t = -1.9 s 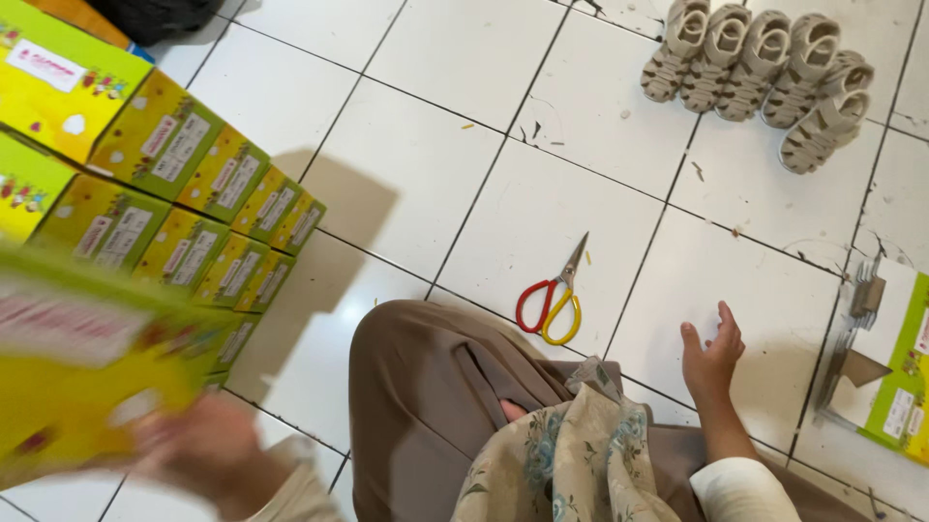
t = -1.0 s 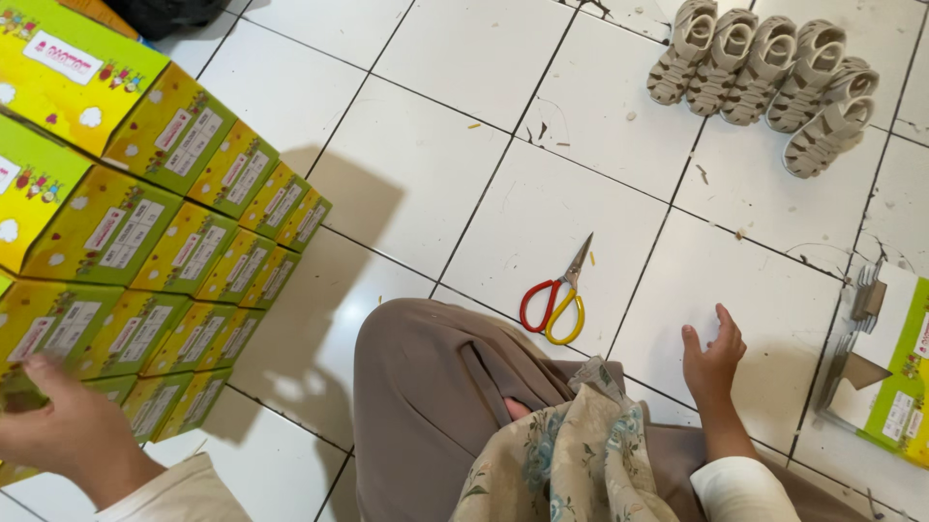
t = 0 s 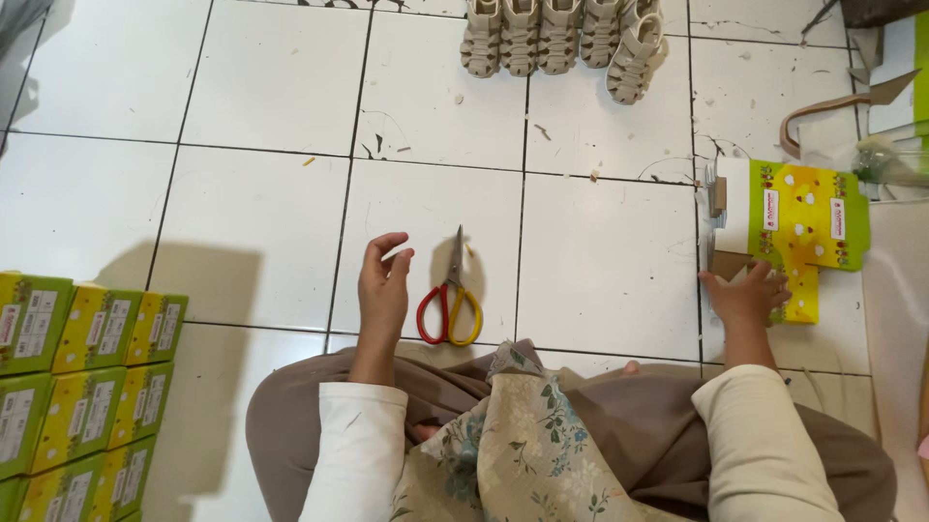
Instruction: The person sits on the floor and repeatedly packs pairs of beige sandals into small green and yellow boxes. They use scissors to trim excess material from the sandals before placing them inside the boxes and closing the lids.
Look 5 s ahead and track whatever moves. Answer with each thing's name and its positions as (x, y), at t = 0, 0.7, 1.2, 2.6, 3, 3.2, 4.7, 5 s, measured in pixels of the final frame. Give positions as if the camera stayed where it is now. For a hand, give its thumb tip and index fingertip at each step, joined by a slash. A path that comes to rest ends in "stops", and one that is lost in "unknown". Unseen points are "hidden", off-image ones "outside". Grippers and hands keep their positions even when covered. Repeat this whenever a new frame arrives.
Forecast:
green and yellow folding shoe box: (794, 232) (786, 226) (775, 228) (512, 218) (510, 226) (509, 221) (503, 282) (428, 219)
stack of flat box blanks: (787, 241) (787, 241) (787, 241) (787, 241) (787, 241) (787, 241) (769, 235) (772, 199)
green and yellow box blank: hidden hidden hidden (763, 243) (763, 243) (763, 243) (774, 235) (777, 198)
left hand: (406, 252)/(402, 240) (422, 254)/(423, 242) (436, 256)/(437, 248) (497, 288)/(463, 243) (491, 295)/(464, 249) (505, 290)/(496, 266) (461, 269)/(451, 228) (388, 247)/(388, 234)
right hand: (691, 262)/(765, 246) (692, 276)/(753, 240) (703, 302)/(741, 257) (546, 277)/(557, 239) (536, 293)/(557, 247) (552, 289)/(577, 255) (737, 289)/(810, 294) (757, 259)/(784, 245)

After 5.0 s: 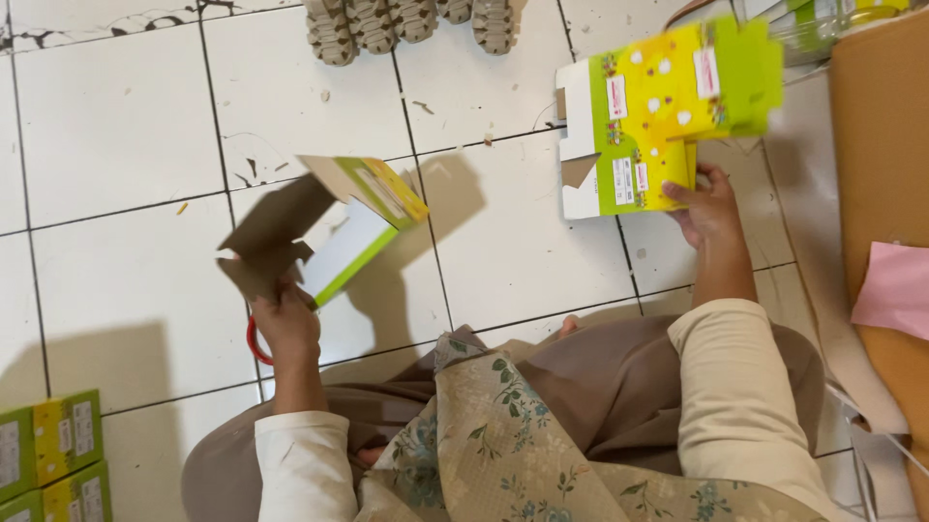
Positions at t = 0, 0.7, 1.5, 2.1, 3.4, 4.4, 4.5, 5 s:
green and yellow folding shoe box: (327, 235) (337, 255) (415, 273) stops
stack of flat box blanks: (660, 119) (436, 302) (405, 333) stops
green and yellow box blank: (660, 119) (438, 301) (413, 331) stops
left hand: (289, 279)/(285, 264) (278, 302)/(255, 268) (361, 295)/(329, 253) (364, 294)/(331, 251) (373, 294)/(331, 251) stops
right hand: (658, 185)/(683, 162) (480, 233)/(483, 207) (458, 246)/(452, 218) (426, 275)/(449, 215) (433, 269)/(450, 215) stops

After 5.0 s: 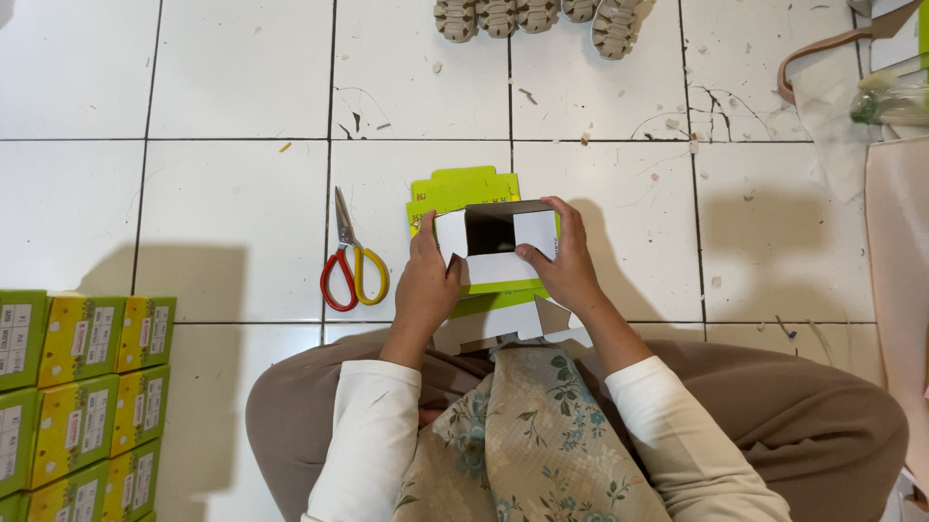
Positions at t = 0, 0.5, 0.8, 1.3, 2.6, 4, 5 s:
green and yellow folding shoe box: (496, 248) (498, 247) (497, 248) (496, 256) (514, 257) stops
beige sandal: (578, 9) (578, 9) (578, 9) (578, 9) (578, 9) outside (364, 213)
beige sandal: hidden hidden hidden hidden hidden outside (382, 135)
left hand: (457, 260)/(427, 212) (457, 260)/(428, 212) (460, 261)/(426, 212) (467, 257)/(434, 222) (428, 245)/(430, 235) (407, 210)/(413, 209) (366, 279)/(337, 200)
right hand: (517, 248)/(546, 200) (518, 247)/(546, 201) (519, 247)/(546, 200) (533, 228)/(543, 206) (503, 282)/(510, 276) outside (403, 185)/(395, 155)

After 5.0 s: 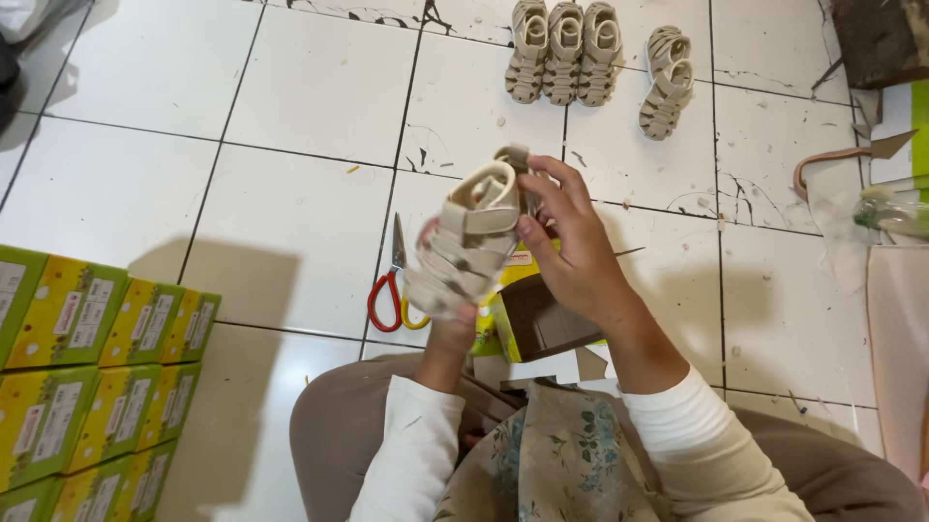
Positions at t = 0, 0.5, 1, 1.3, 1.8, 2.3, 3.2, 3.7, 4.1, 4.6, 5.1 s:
green and yellow folding shoe box: (552, 312) (552, 312) (552, 312) (552, 312) (552, 312) (553, 290) (569, 291) stops
beige sandal: (464, 239) (490, 210) (490, 223) (472, 225) (475, 238) (481, 235) (494, 279) (495, 253) (491, 249) (508, 256) (507, 252)
beige sandal: (505, 174) (436, 256) (435, 263) (427, 268) (418, 280) (422, 277) (418, 304) (432, 291) (433, 286) (451, 285) (452, 287)
left hand: (463, 300)/(434, 224) (371, 240)/(435, 207) (365, 249)/(435, 199) (358, 248)/(422, 207) (353, 248)/(406, 211) (357, 244)/(416, 208) (367, 251)/(425, 236) (368, 251)/(430, 222) (375, 247)/(445, 223) (393, 242)/(455, 219) (390, 244)/(455, 220)
right hand: (523, 219)/(520, 193) (514, 266)/(533, 260) (436, 324)/(473, 306) (467, 321)/(474, 298) (544, 344)/(530, 328) (516, 331)/(518, 322) (517, 267)/(518, 225) (542, 339)/(533, 327) (506, 320)/(502, 268) (474, 355)/(469, 317) (540, 334)/(560, 309)

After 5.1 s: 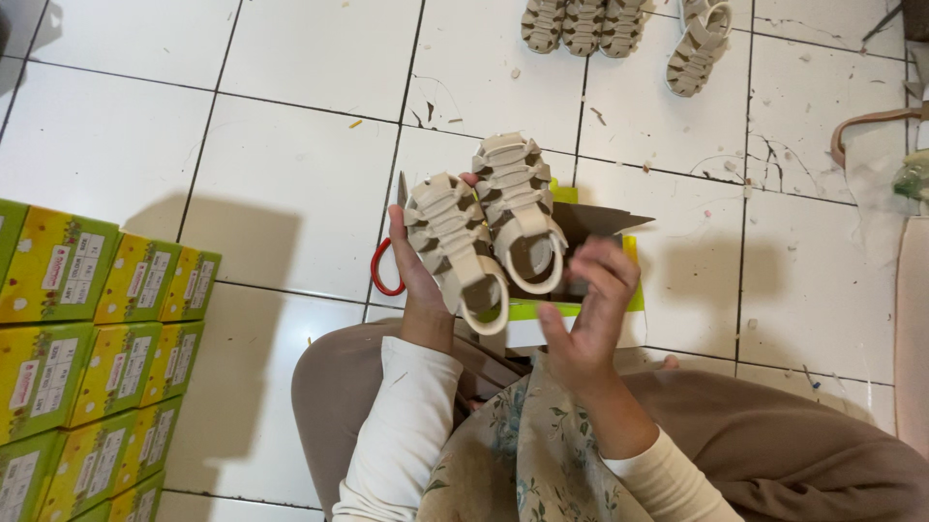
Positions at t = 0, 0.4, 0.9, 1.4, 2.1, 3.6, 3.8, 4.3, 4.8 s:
green and yellow folding shoe box: (576, 255) (576, 255) (576, 255) (576, 255) (576, 255) (560, 242) (560, 241) (557, 237) (545, 243)
beige sandal: (518, 212) (627, 213) (593, 258) (554, 256) (608, 231) (608, 231) (608, 231) (608, 231) hidden
beige sandal: (457, 251) (499, 309) (527, 356) (525, 357) (622, 226) (549, 255) (549, 254) (548, 255) hidden
left hand: (392, 203)/(462, 178) (491, 276)/(534, 258) (576, 345)/(548, 312) (575, 342)/(545, 316) (475, 220)/(484, 206) (517, 269)/(509, 204) (511, 262)/(506, 206) (512, 271)/(502, 244) (496, 249)/(482, 227)
right hand: (550, 302)/(572, 276) (661, 247)/(630, 222) (597, 278)/(596, 272) (560, 269)/(565, 268) (650, 228)/(602, 204) (595, 271)/(557, 250) (592, 270)/(573, 246) (585, 271)/(587, 244) (584, 244)/(582, 210)

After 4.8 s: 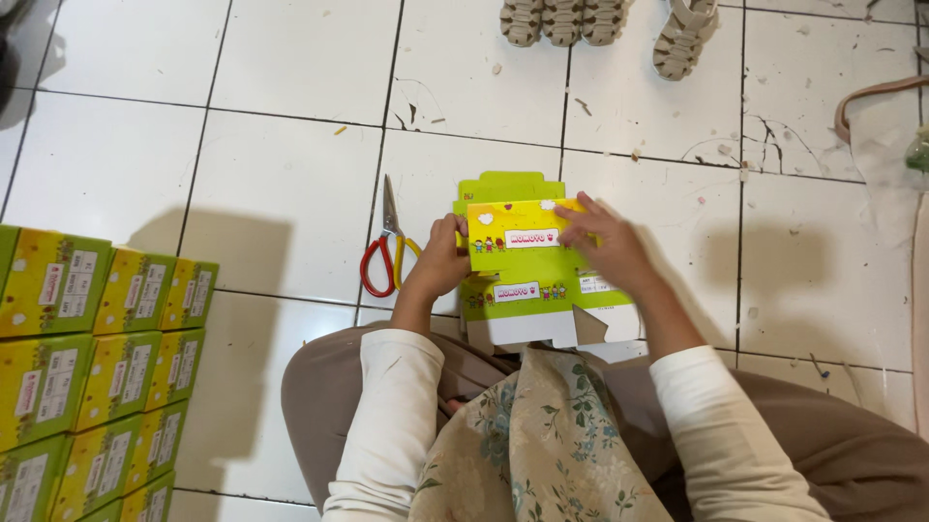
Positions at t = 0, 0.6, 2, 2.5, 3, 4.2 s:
green and yellow folding shoe box: (520, 239) (524, 236) outside outside outside hidden
stack of flat box blanks: (534, 293) (534, 293) (525, 292) (521, 281) (524, 278) (532, 230)
green and yellow box blank: (534, 293) (534, 293) (518, 308) (512, 303) (513, 304) (539, 229)
left hand: (479, 247)/(464, 225) (523, 278)/(518, 212) outside outside outside (495, 266)/(464, 224)
right hand: (566, 237)/(563, 204) (539, 281)/(529, 213) (611, 272)/(612, 248) (613, 273)/(616, 258) (605, 274)/(609, 262) (597, 276)/(619, 253)

